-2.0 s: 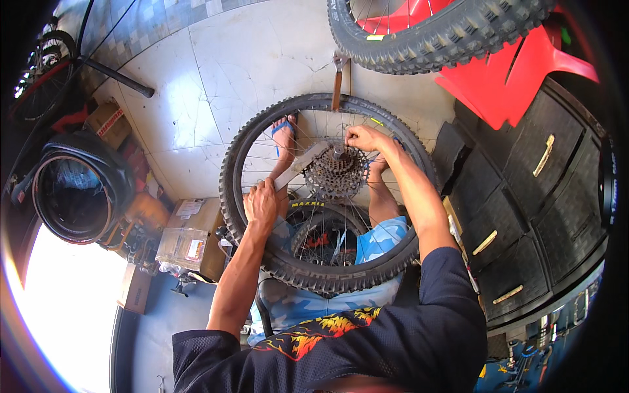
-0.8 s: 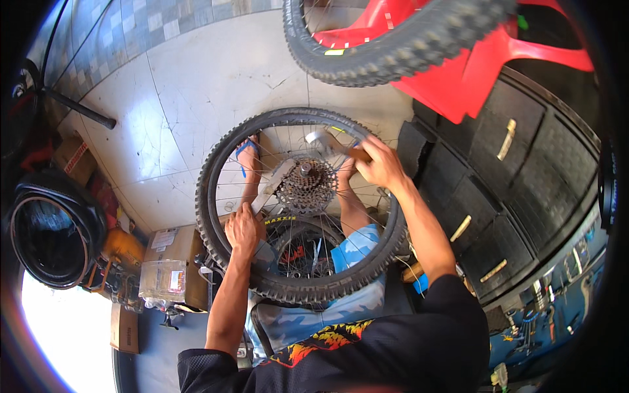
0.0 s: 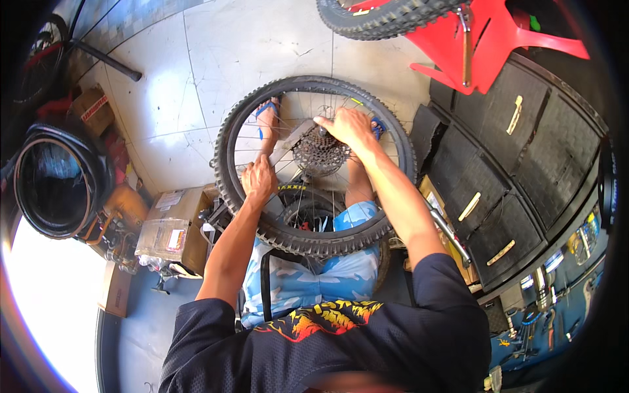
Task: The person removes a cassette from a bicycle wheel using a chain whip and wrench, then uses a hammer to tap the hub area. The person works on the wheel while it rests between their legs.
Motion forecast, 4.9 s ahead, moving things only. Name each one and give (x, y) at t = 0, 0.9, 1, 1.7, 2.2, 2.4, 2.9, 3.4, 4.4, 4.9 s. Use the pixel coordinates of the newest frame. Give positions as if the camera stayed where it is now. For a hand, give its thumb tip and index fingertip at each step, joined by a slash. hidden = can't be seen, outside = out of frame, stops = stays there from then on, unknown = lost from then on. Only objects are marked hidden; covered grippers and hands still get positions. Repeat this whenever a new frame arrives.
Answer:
flat metal chain whip: (287, 145) (285, 143) (287, 142) (288, 139) (287, 138) (305, 122) (268, 156) (265, 158) hidden hidden
adjustable wrench with brown handle: (466, 47) (466, 47) (466, 47) (459, 59) (344, 171) (330, 171) (326, 167) (359, 131) (446, 84) (367, 159)
left hand: (270, 169)/(264, 163) (270, 165)/(267, 161) (273, 164)/(266, 160) (275, 161)/(263, 160) (273, 163)/(263, 155) (291, 149)/(296, 122) (299, 146)/(324, 121) (298, 146)/(324, 123) (333, 135)/(323, 121) (338, 125)/(325, 121)
right hand: (324, 113)/(344, 114) (315, 126)/(332, 126) (313, 128)/(330, 124) (451, 41)/(455, 43) (351, 139)/(343, 142) (332, 145)/(328, 149) (328, 140)/(323, 142) (353, 133)/(351, 130) (440, 88)/(449, 79) (366, 164)/(368, 149)

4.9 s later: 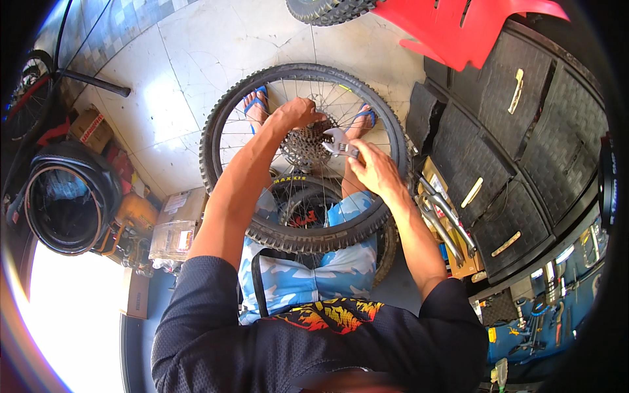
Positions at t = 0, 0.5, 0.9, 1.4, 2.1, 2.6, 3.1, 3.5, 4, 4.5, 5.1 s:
flat metal chain whip: hidden hidden hidden (254, 161) (254, 161) (254, 161) (271, 141) (269, 143) (281, 128) (276, 137) (272, 141)
adjustable wrench with brown handle: (356, 152) (327, 153) (330, 144) (365, 134) (350, 127) (452, 33) (460, 26) stops
small cassette lockring socket: (316, 117) (314, 117) (314, 117) (307, 123) (307, 118) (272, 117) (255, 182) (264, 168) (276, 150) (319, 117) (314, 118)
left hand: (324, 118)/(311, 115) (329, 102)/(321, 119) (330, 103)/(323, 121) (313, 130)/(313, 105) (313, 122)/(311, 109) (281, 119)/(283, 117) (265, 178)/(260, 174) (258, 170)/(245, 164) (280, 154)/(273, 134) (281, 157)/(267, 139) (261, 172)/(249, 159)
right hand: (353, 158)/(355, 142) (320, 163)/(312, 152) (325, 148)/(321, 134) (360, 120)/(357, 125) (346, 120)/(345, 124) (447, 35)/(454, 20) (314, 115)/(322, 109) (310, 126)/(319, 123) (305, 147)/(296, 122) (315, 124)/(311, 112) (312, 124)/(307, 113)

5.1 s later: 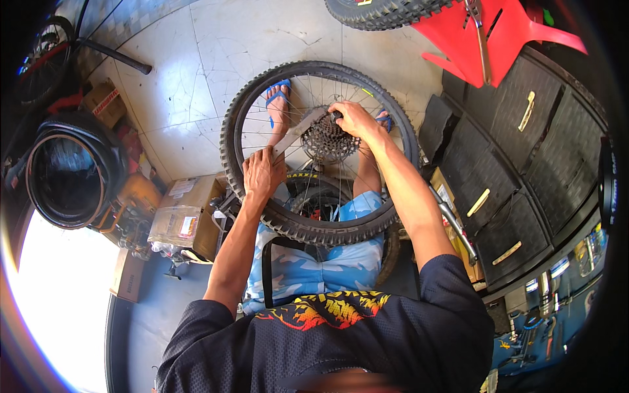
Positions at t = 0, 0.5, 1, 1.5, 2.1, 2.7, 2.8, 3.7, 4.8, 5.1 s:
flat metal chain whip: (297, 132) (297, 132) (296, 133) (297, 133) (297, 131) (299, 129) (302, 126) (430, 173) hidden hidden
small cassette lockring socket: (336, 116) (335, 117) (334, 115) (333, 118) (333, 116) (340, 112) (351, 109) (407, 202) (565, 262) (567, 265)
left hand: (281, 162)/(269, 148) (281, 160)/(269, 149) (281, 159)/(269, 149) (281, 160)/(269, 149) (281, 160)/(269, 149) (288, 156)/(279, 138) (286, 151)/(283, 134) (407, 208)/(415, 182) unknown
right hand: (335, 122)/(331, 110) (335, 124)/(335, 115) (328, 119)/(339, 116) (326, 124)/(334, 116) (331, 128)/(336, 119) (338, 119)/(336, 108) (346, 118)/(347, 106) (400, 207)/(406, 195) (562, 263)/(569, 261) (566, 263)/(573, 264)

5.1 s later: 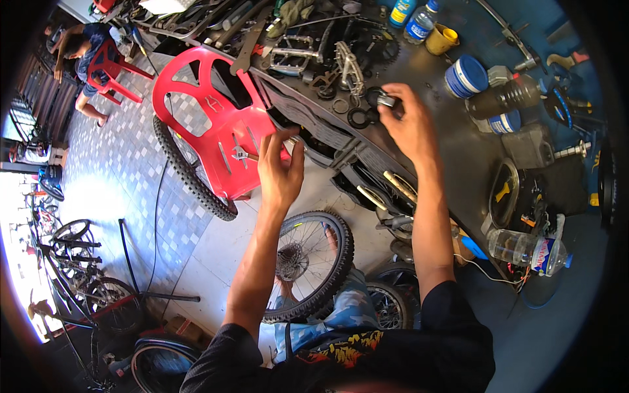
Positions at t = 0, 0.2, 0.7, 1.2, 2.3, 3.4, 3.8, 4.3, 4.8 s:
bicycle cassette: (291, 262) (291, 262) (291, 262) (291, 262) (291, 264) (289, 262) (289, 261) (287, 259) (280, 242)
small cassette lockring socket: (387, 101) (376, 125) (301, 78) hidden hidden hidden hidden hidden hidden
left hand: (299, 147)/(294, 135) (279, 218)/(277, 210) (275, 266)/(273, 259) (265, 263)/(261, 266) (284, 254)/(277, 268) (280, 254)/(271, 262) (280, 254)/(272, 263) (280, 252)/(265, 259) (271, 234)/(259, 235)
right hand: (382, 108)/(386, 90) (373, 130)/(371, 111) (295, 79)/(296, 69) (280, 229)/(288, 219) (286, 257)/(304, 250) (283, 255)/(304, 244) (286, 255)/(305, 242) (285, 252)/(304, 240) (287, 236)/(298, 222)

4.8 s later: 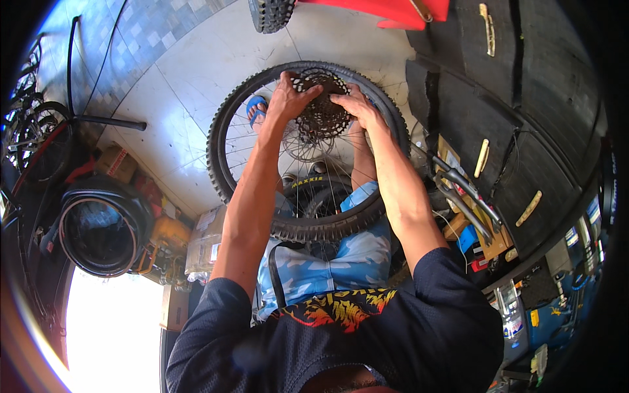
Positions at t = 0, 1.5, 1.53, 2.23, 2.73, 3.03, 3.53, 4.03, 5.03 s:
bicycle cassette: (320, 104) (572, 279) (573, 266) (595, 110) hidden hidden hidden hidden hidden
left hand: (322, 89)/(291, 76) outside outside outside (459, 385)/(466, 383) (436, 390)/(430, 390) (407, 340)/(395, 332) (370, 319)/(350, 304) (334, 215)/(338, 180)
right hand: (330, 99)/(348, 85) (571, 260)/(579, 232) (576, 246)/(581, 221) (593, 109)/(589, 108) unknown

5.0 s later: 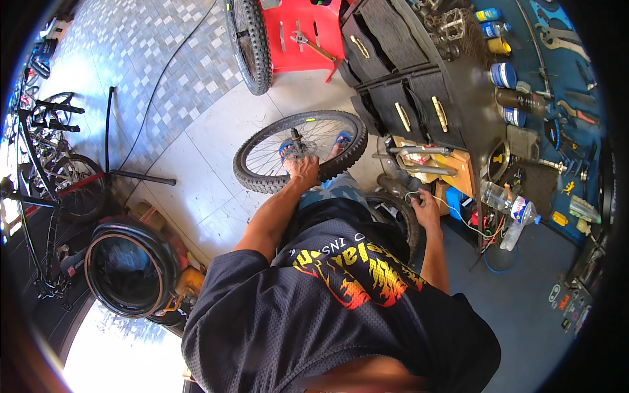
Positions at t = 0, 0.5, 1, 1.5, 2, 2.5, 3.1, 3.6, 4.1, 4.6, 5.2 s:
bicycle wheel with knobby tire: (300, 150) (294, 121) (292, 128) (289, 136) (277, 145) (283, 148) (335, 130) (377, 135) (366, 106) stops
left hand: (320, 184)/(316, 160) (289, 127)/(284, 110) (278, 136)/(278, 118) (274, 153)/(272, 139) (259, 183)/(248, 166) (293, 159)/(293, 142) (336, 142)/(347, 123) (232, 186)/(228, 189) (189, 179)/(190, 181) (145, 107)/(145, 110) outside
right hand: (413, 199)/(420, 189) (410, 196)/(417, 185) (399, 217)/(405, 209) (400, 200)/(408, 192) (385, 192)/(392, 182) (382, 187)/(396, 169) (366, 162)/(374, 147) (394, 131)/(402, 120) (303, 86)/(310, 72) (250, 50)/(260, 44) outside

